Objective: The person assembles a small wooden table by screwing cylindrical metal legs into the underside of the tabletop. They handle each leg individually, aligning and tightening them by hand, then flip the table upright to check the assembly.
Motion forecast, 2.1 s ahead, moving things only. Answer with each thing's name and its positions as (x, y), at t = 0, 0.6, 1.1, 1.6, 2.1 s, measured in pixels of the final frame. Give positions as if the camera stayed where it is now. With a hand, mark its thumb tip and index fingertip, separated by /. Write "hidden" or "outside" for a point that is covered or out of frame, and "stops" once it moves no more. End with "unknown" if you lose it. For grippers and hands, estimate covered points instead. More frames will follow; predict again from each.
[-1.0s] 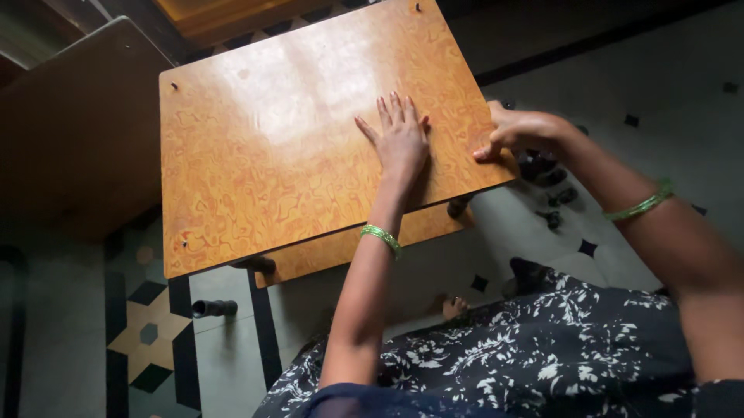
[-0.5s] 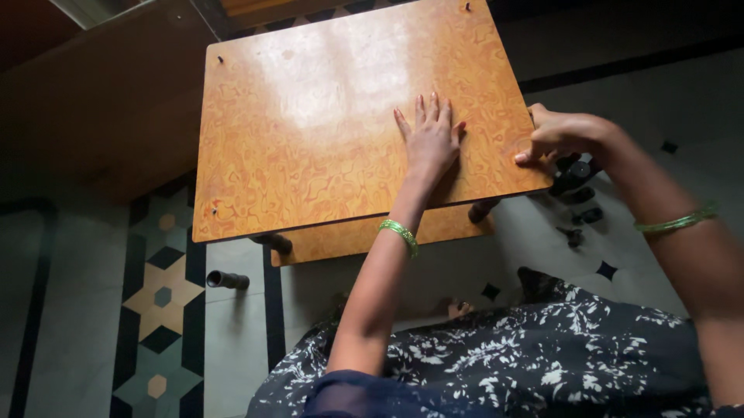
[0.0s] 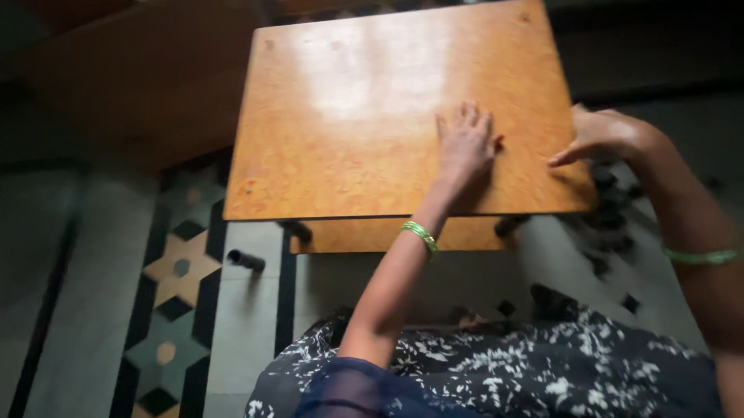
orange wooden tabletop: (407, 110) (433, 108) (422, 105) (437, 113) (421, 126)
left hand: (499, 135)/(484, 108) (270, 159)/(248, 147) (276, 179)/(270, 175) (274, 179)/(262, 177) (355, 125)/(336, 111)
right hand: (547, 167)/(563, 131) (364, 176)/(358, 137) (359, 174)/(362, 134) (368, 163)/(369, 131) (471, 92)/(486, 71)

